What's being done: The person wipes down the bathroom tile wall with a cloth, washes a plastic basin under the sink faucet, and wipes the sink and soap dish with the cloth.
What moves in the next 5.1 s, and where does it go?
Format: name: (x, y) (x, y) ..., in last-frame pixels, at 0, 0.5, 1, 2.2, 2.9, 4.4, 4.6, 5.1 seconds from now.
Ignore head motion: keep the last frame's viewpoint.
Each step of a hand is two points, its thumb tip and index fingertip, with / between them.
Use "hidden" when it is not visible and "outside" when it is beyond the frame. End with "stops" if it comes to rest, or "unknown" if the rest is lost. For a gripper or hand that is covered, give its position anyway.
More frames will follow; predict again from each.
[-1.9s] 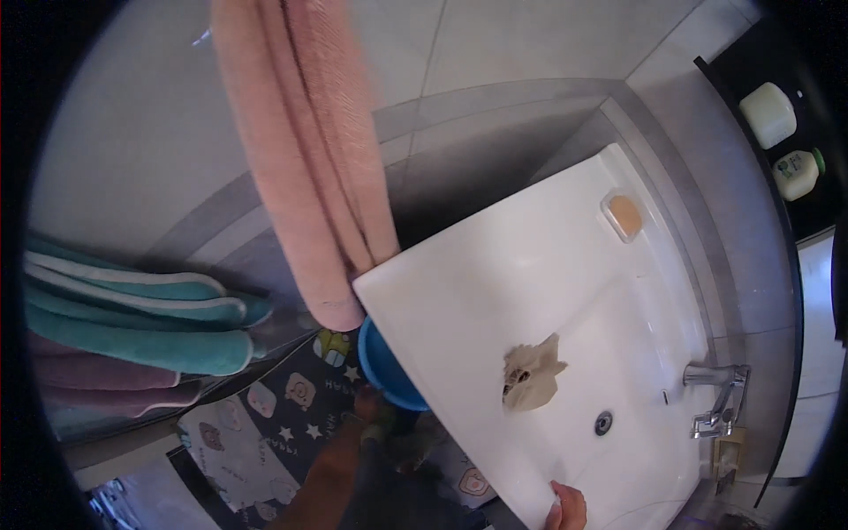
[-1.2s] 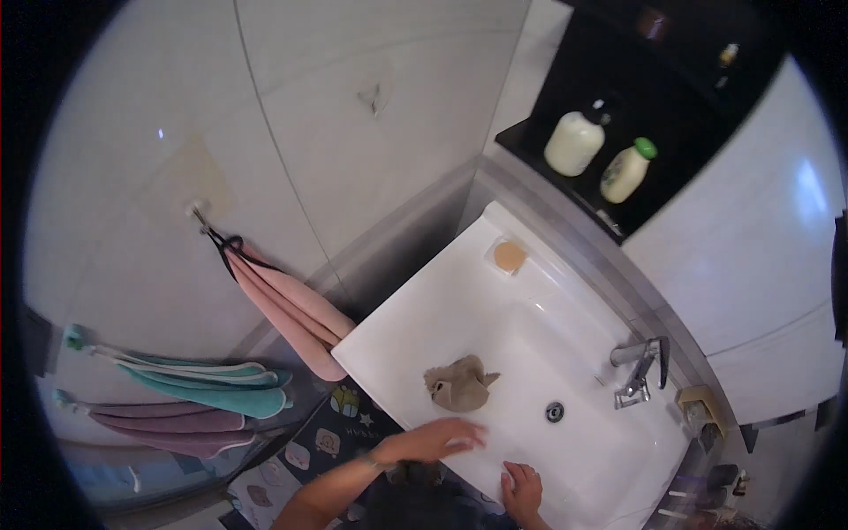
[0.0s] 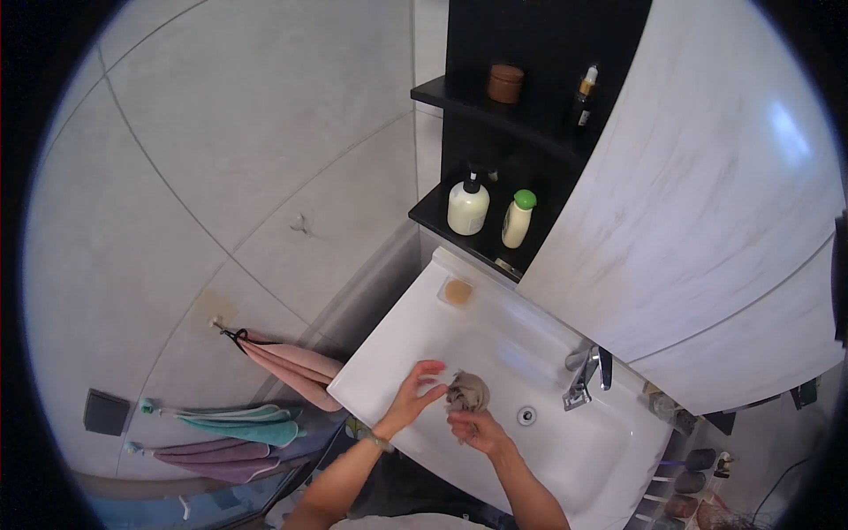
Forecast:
grey-brown cleaning cloth: (468, 394) (483, 401) (486, 421) (477, 391) (398, 287) (455, 319) (424, 356) (399, 334)
left hand: (443, 391)/(445, 371) (497, 404)/(502, 401) (501, 371)/(513, 408) (480, 398)/(473, 397) (408, 310)/(411, 292) (366, 447)/(366, 439) (364, 447)/(365, 439) (355, 453)/(357, 446)
right hand: (455, 414)/(449, 406) (451, 417)/(459, 422) (477, 458)/(468, 454) (472, 414)/(476, 410) (463, 415)/(455, 413) (427, 336)/(432, 319) (408, 381)/(407, 362) (377, 361)/(376, 342)

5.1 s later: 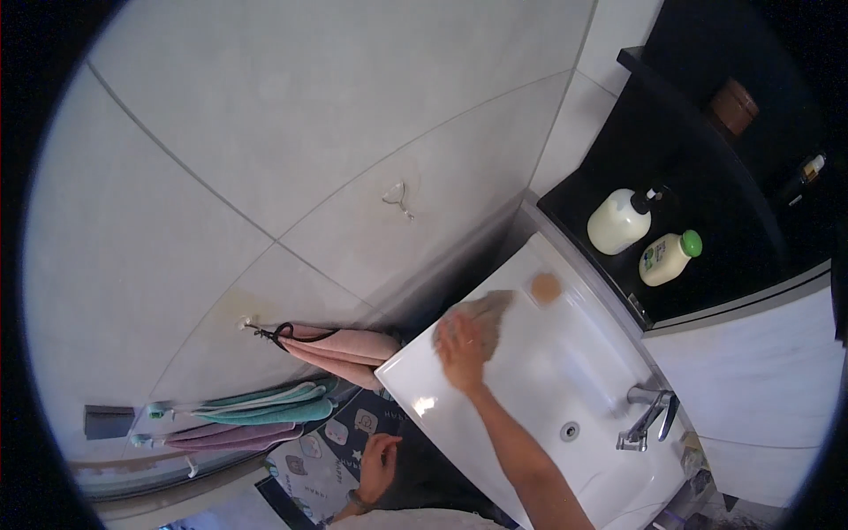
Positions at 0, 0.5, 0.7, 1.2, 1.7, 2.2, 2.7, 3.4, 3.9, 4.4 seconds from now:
grey-brown cleaning cloth: (474, 326) (489, 467) (531, 503) (550, 474) (477, 306) (549, 307) (591, 355) (553, 431) (487, 415) (530, 432)
clear soap dish with orange soap: (545, 288) (545, 288) (545, 288) (541, 288) (434, 346) (420, 392) (488, 337) (536, 281) stops
left hand: (394, 448)/(398, 440) (441, 419)/(442, 407) (511, 358)/(496, 328) (544, 309)/(526, 274) (443, 369)/(411, 332) (429, 414)/(398, 383) (492, 356)/(472, 321) (544, 405)/(551, 385) (477, 394)/(487, 387) (495, 459)/(525, 458)
right hand: (440, 347)/(443, 326) (474, 496)/(465, 482) (522, 507)/(528, 494) (568, 472)/(569, 460) (462, 329)/(462, 307) (541, 310)/(550, 290) (593, 367)/(596, 347) (576, 438)/(574, 422) (520, 424)/(517, 415) (580, 421)/(540, 399)

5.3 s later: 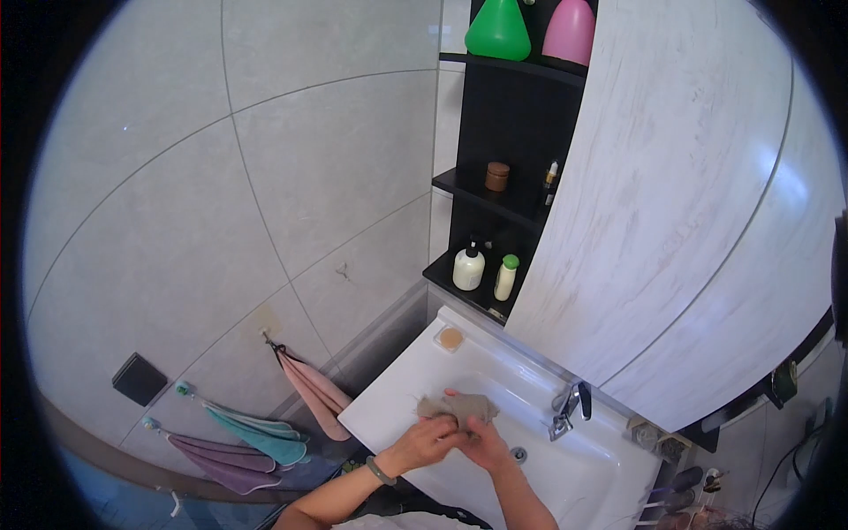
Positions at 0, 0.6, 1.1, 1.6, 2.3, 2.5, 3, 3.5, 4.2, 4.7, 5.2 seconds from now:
grey-brown cleaning cloth: (460, 409) (469, 422) (447, 474) (461, 437) (472, 409) (473, 410) (486, 400) (483, 402) (501, 393) (479, 368) (473, 409)
white bottle with black pump: (468, 268) (468, 268) (468, 268) (468, 268) (468, 268) (468, 268) (468, 268) (468, 268) (468, 274) (472, 383) (467, 311)
left hand: (447, 430)/(453, 429) (483, 431)/(490, 411) (490, 457)/(496, 488) (505, 393)/(504, 409) (471, 410)/(475, 389) (469, 407)/(479, 387) (477, 383)/(480, 392) (489, 356)/(489, 372) (482, 290)/(457, 261) (472, 401)/(468, 358) (479, 334)/(463, 294)
right hand: (463, 420)/(449, 400) (446, 435)/(452, 415) (453, 494)/(447, 488) (455, 431)/(464, 431) (484, 417)/(483, 404) (498, 407)/(491, 397) (514, 392)/(506, 397) (524, 401)/(512, 393) (503, 383)/(488, 379) (484, 369)/(471, 357) (488, 380)/(466, 390)

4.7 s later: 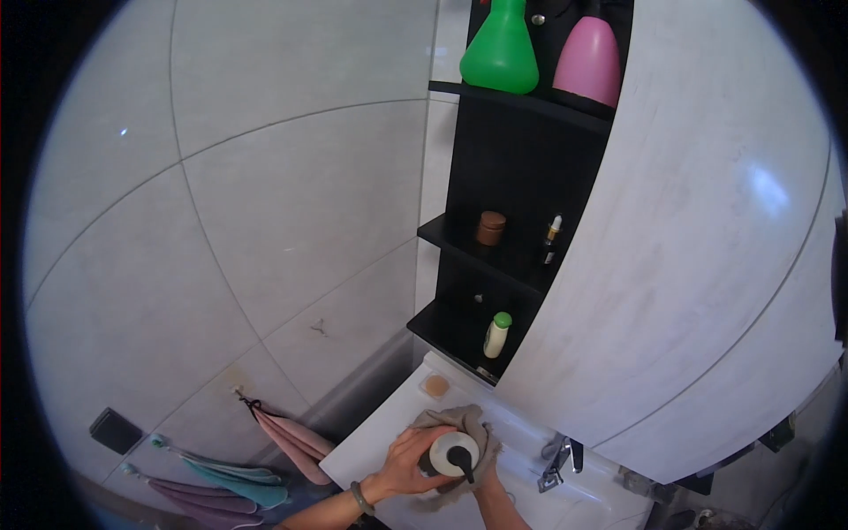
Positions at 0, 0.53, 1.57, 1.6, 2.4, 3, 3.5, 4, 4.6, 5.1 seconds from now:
grey-brown cleaning cloth: (461, 431) (456, 465) (418, 478) (409, 482) outside outside outside outside outside outside
white bottle with black pump: (453, 454) (449, 373) (457, 317) stops
left hand: (454, 470)/(450, 427) (462, 396)/(444, 354) (415, 520)/(410, 500) (407, 522)/(403, 505) outside outside unknown
right hand: (467, 433)/(453, 417) (471, 436)/(448, 446) (400, 499)/(402, 482) (396, 503)/(398, 484) outside outside outside outside outside outside

